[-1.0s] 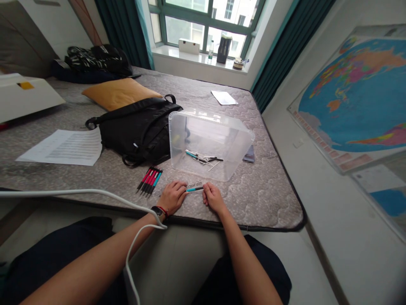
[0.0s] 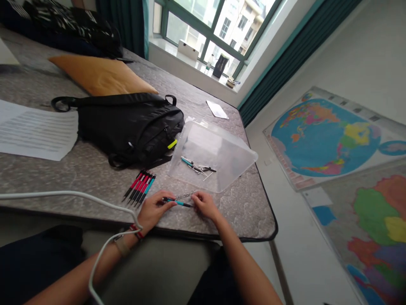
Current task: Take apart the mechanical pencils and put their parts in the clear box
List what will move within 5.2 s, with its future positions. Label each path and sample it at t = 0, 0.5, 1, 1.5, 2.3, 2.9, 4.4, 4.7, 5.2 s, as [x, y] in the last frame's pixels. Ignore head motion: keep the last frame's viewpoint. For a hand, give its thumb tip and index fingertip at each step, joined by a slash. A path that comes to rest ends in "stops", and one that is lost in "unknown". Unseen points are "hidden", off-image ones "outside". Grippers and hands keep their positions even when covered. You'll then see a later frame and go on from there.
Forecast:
teal mechanical pencil with black grip: [178, 202] [154, 195] [163, 199] [166, 205] [166, 210] [171, 215] [174, 220] [176, 210] [167, 196]
left hand: [176, 203]/[175, 200] [162, 194]/[167, 194] [169, 199]/[172, 199] [171, 207]/[175, 206] [169, 213]/[172, 217] [171, 220]/[177, 218] [173, 227]/[177, 222] [169, 217]/[172, 214] [163, 205]/[165, 210]
right hand: [193, 195]/[193, 201] [200, 175]/[198, 175] [184, 189]/[182, 189] [174, 203]/[172, 202] [174, 207]/[176, 210] [174, 213]/[181, 220] [179, 217]/[186, 231] [188, 201]/[190, 214] [160, 202]/[164, 205]

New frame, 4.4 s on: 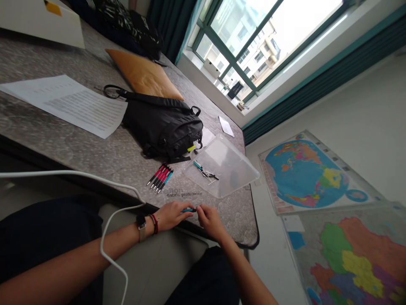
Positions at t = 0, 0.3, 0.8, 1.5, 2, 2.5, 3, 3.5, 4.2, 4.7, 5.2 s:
teal mechanical pencil with black grip: [190, 209] [193, 202] [186, 190] [169, 183] [169, 183] stops
left hand: [193, 213]/[193, 211] [189, 205]/[190, 204] [183, 196]/[182, 200] [187, 209]/[183, 212] [186, 209]/[183, 213] [185, 210]/[183, 214] [186, 210]/[184, 214] [187, 213]/[191, 191] [182, 220]/[188, 210] [192, 206]/[190, 207] [207, 172]/[203, 173]
right hand: [198, 207]/[200, 219] [205, 196]/[203, 208] [184, 192]/[183, 196] [170, 179]/[173, 180] [170, 179]/[172, 180] [168, 182]/[170, 184] [168, 181]/[171, 186] [181, 188]/[175, 187] [189, 205]/[189, 196] [202, 220]/[205, 205] [204, 220]/[208, 206]

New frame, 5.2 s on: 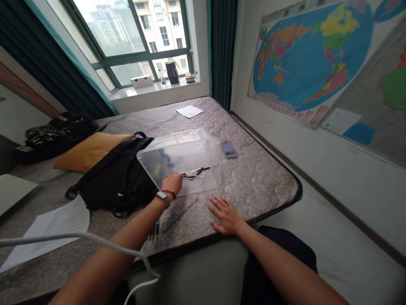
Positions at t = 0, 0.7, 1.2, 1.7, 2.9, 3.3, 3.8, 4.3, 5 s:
left hand: [182, 179]/[182, 182] [182, 177]/[183, 177] [186, 178]/[185, 176] [185, 180]/[185, 179] [185, 176]/[184, 176] [186, 177]/[185, 178] [184, 181]/[183, 183] [180, 202]/[179, 204] [181, 205]/[182, 207]

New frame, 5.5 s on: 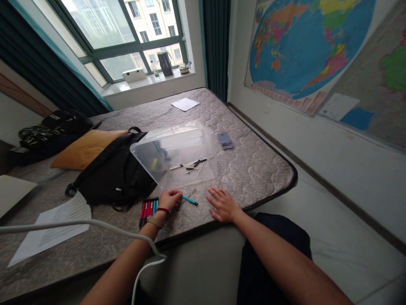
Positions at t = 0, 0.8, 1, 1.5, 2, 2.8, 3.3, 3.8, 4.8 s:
teal pencil barrel with black grip: [190, 200] [190, 200] [190, 200] [190, 200] [190, 200] [190, 205] [191, 203] [195, 195] [197, 193]
left hand: [182, 194]/[182, 195] [191, 191]/[195, 190] [192, 191]/[193, 191] [193, 191]/[190, 190] [173, 204]/[170, 203] [177, 212]/[177, 211] [182, 205]/[183, 204] [187, 193]/[186, 194] [193, 165]/[192, 165]

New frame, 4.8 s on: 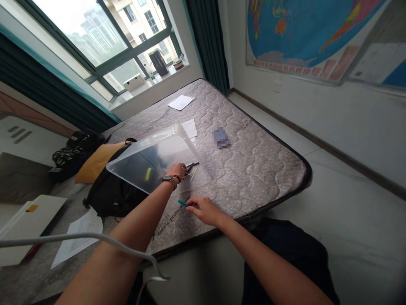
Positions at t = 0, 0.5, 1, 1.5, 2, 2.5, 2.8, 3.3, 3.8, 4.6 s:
thin white pencil inner tube: hidden hidden [183, 174] [173, 204] [173, 210] [175, 213] [173, 213] hidden hidden hidden
left hand: [186, 170]/[186, 170] [188, 171]/[186, 172] [178, 173]/[176, 174] [172, 207]/[172, 205] [171, 213]/[174, 212] [173, 215]/[177, 214] [174, 216]/[176, 210] [180, 205]/[183, 203] [178, 190]/[179, 188] [182, 182]/[183, 182]

